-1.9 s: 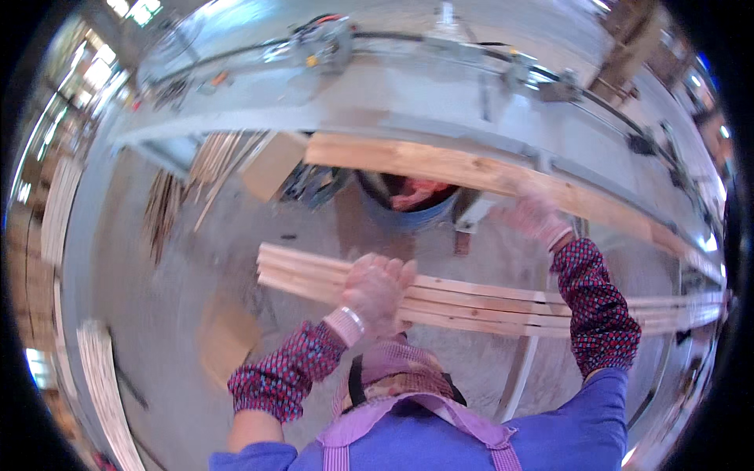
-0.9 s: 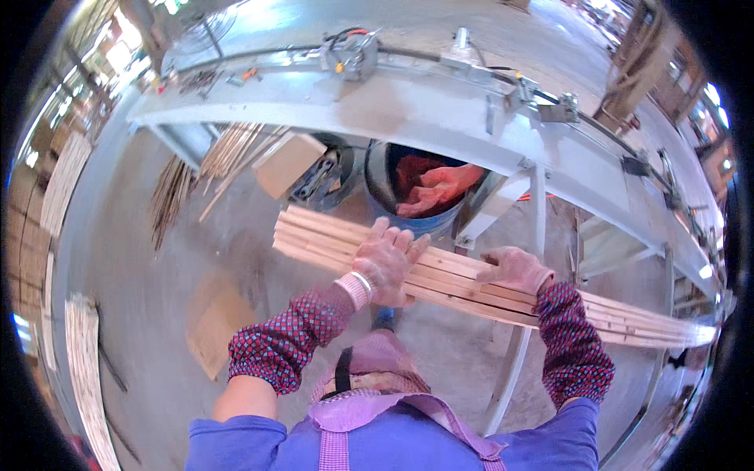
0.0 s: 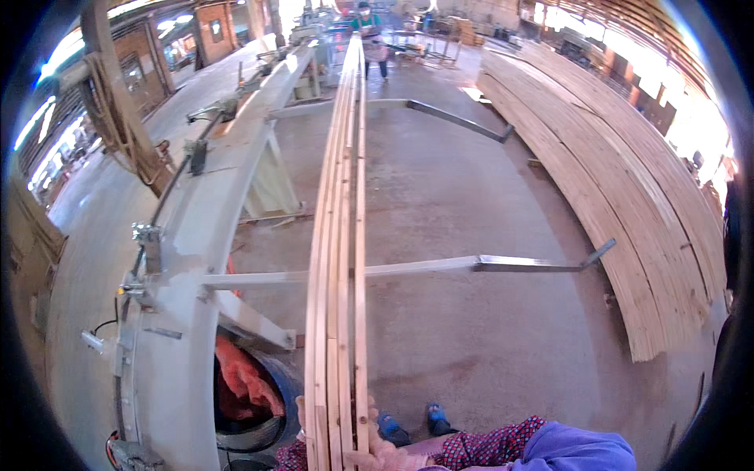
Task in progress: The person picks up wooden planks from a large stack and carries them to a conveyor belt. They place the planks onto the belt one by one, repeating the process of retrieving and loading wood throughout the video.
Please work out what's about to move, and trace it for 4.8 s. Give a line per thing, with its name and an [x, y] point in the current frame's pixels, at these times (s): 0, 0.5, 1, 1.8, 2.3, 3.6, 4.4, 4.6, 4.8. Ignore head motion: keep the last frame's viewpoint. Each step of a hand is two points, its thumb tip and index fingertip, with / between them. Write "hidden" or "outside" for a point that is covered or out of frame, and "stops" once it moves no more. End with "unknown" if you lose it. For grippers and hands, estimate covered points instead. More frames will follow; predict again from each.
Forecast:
bundle of long wooden planks: [339, 259] [392, 281] [449, 254] [581, 263] [623, 260] [679, 249] [672, 270] [673, 259] [676, 256]
left hand: [327, 387]/[355, 386] [363, 380]/[399, 373] [553, 323]/[550, 321] [669, 281]/[660, 284] [697, 268]/[690, 269] [710, 261]/[701, 260] [711, 261]/[702, 259] [711, 267]/[704, 266] [711, 273]/[706, 272]
right hand: [348, 444]/[346, 428] [410, 453]/[403, 443] [578, 400]/[548, 411] [683, 352]/[674, 347] [705, 323]/[699, 319] [720, 298]/[715, 299] [715, 301]/[710, 297] stops

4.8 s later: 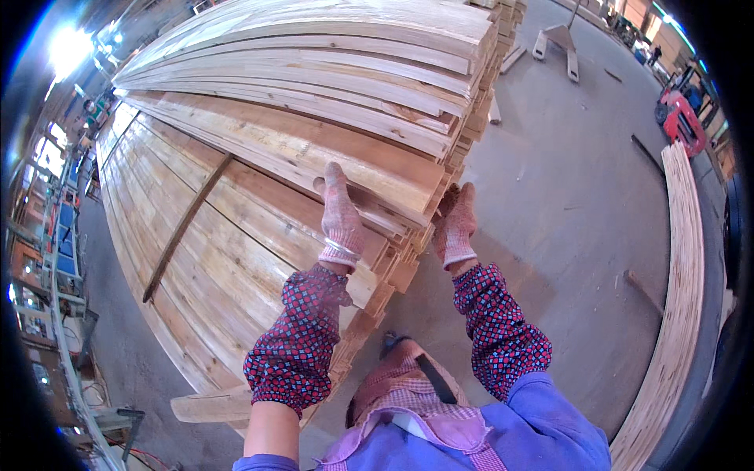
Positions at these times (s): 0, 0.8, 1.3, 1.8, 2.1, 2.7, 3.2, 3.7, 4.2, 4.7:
bundle of long wooden planks: [306, 153] [267, 166] [178, 119] [178, 119] [178, 119] [178, 119] [178, 119] hidden hidden hidden
left hand: [328, 169]/[329, 167] [305, 175]/[310, 173] [390, 304]/[368, 292] [350, 457]/[334, 456] [335, 468]/[329, 465] outside outside outside outside outside
right hand: [468, 185]/[446, 179] [415, 205]/[397, 197] [440, 248]/[429, 248] [309, 423]/[315, 429] [291, 457]/[301, 462] outside outside outside outside [151, 467]/[155, 470]

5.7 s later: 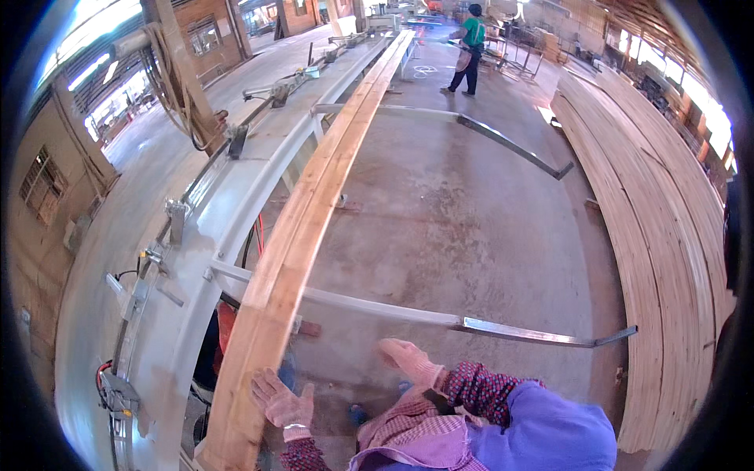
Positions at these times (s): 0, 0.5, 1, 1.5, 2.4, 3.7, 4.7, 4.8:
bundle of long wooden planks: [312, 224] [313, 243] [310, 244] [312, 237] [300, 234] [337, 168] [318, 187] [315, 188]
left hand: [303, 392]/[266, 374] [285, 385]/[270, 364] [287, 380]/[275, 363] [252, 391]/[228, 357] [251, 450]/[247, 439] [255, 391]/[234, 375] [283, 395]/[258, 386] [282, 394]/[256, 384]
right hand: [384, 363]/[376, 353] [366, 371]/[366, 359] [286, 356]/[278, 345] [287, 357]/[276, 347] [287, 349]/[281, 341] [290, 344]/[275, 326] [296, 342]/[279, 327] [297, 343]/[280, 327]

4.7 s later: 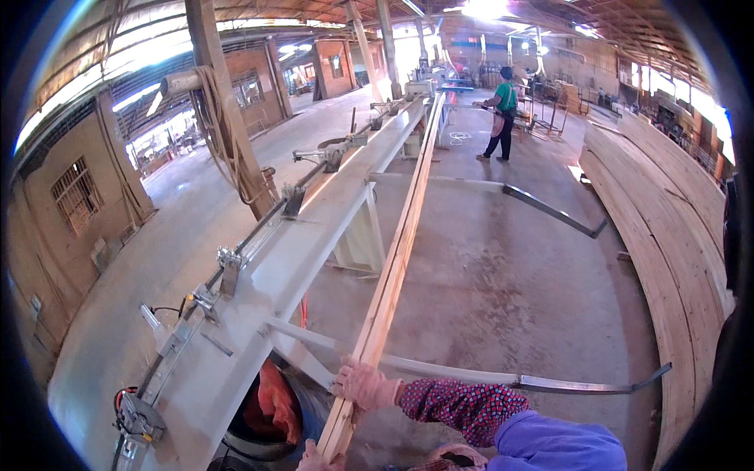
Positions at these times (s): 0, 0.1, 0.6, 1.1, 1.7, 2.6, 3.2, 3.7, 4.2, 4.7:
bundle of long wooden planks: [395, 265] [393, 266] [392, 273] [392, 276] [391, 281] [351, 416] [352, 423] [335, 434] [373, 329] [381, 300]
long wooden plank: hidden hidden [257, 264] [257, 264] [257, 264] [333, 401] [333, 416] hidden hidden hidden
left hand: [341, 455]/[314, 446] [341, 454]/[314, 445] [343, 453]/[313, 441] [346, 456]/[308, 440] [342, 456]/[306, 441] [279, 469]/[270, 455] outside outside outside outside/[295, 446]
right hand: [358, 407]/[343, 393] [359, 408]/[344, 393] [354, 396]/[347, 391] [353, 392]/[347, 388] [351, 396]/[345, 390] [368, 410]/[345, 378] [376, 402]/[329, 366] [375, 405]/[331, 377] [353, 398]/[338, 388] [343, 398]/[337, 393]

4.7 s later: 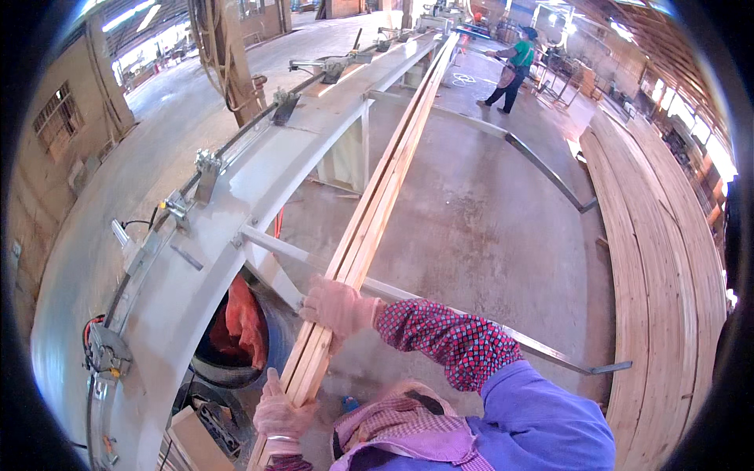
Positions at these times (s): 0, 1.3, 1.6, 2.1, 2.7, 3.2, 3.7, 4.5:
long wooden plank: hidden hidden hidden [233, 170] [233, 170] [233, 170] [233, 170] [342, 225]
right hand: [318, 322]/[312, 315] [333, 337]/[315, 314] [329, 327]/[313, 311] [330, 336]/[313, 314] [330, 327]/[313, 313] [329, 333]/[311, 314] [325, 329]/[312, 314] [324, 314]/[322, 309]

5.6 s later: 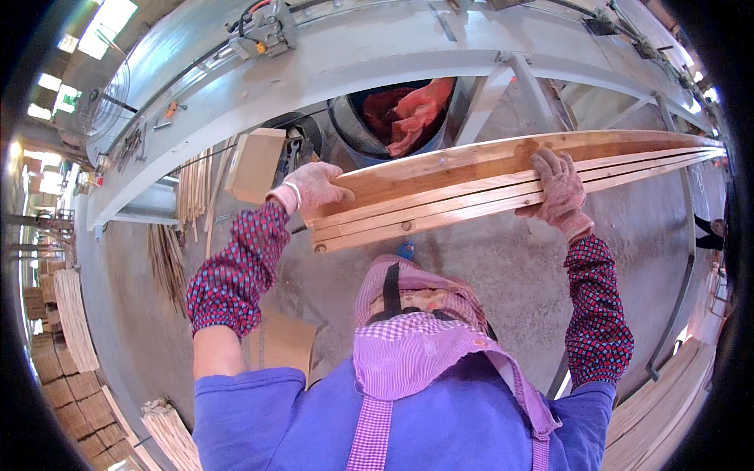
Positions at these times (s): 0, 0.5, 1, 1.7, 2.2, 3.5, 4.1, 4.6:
bundle of long wooden planks: [495, 198] [490, 193] [491, 193] [601, 168] [618, 178] [617, 177] [615, 180] [608, 178]
left hand: [349, 198]/[340, 189] [302, 166]/[335, 174] [285, 211]/[316, 193] [393, 245]/[384, 172] [407, 244]/[406, 179] stops
right hand: [523, 212]/[534, 157] [516, 216]/[518, 150] [515, 219]/[518, 149] [489, 219]/[497, 164] [484, 228]/[491, 171] [488, 224]/[496, 175] stops

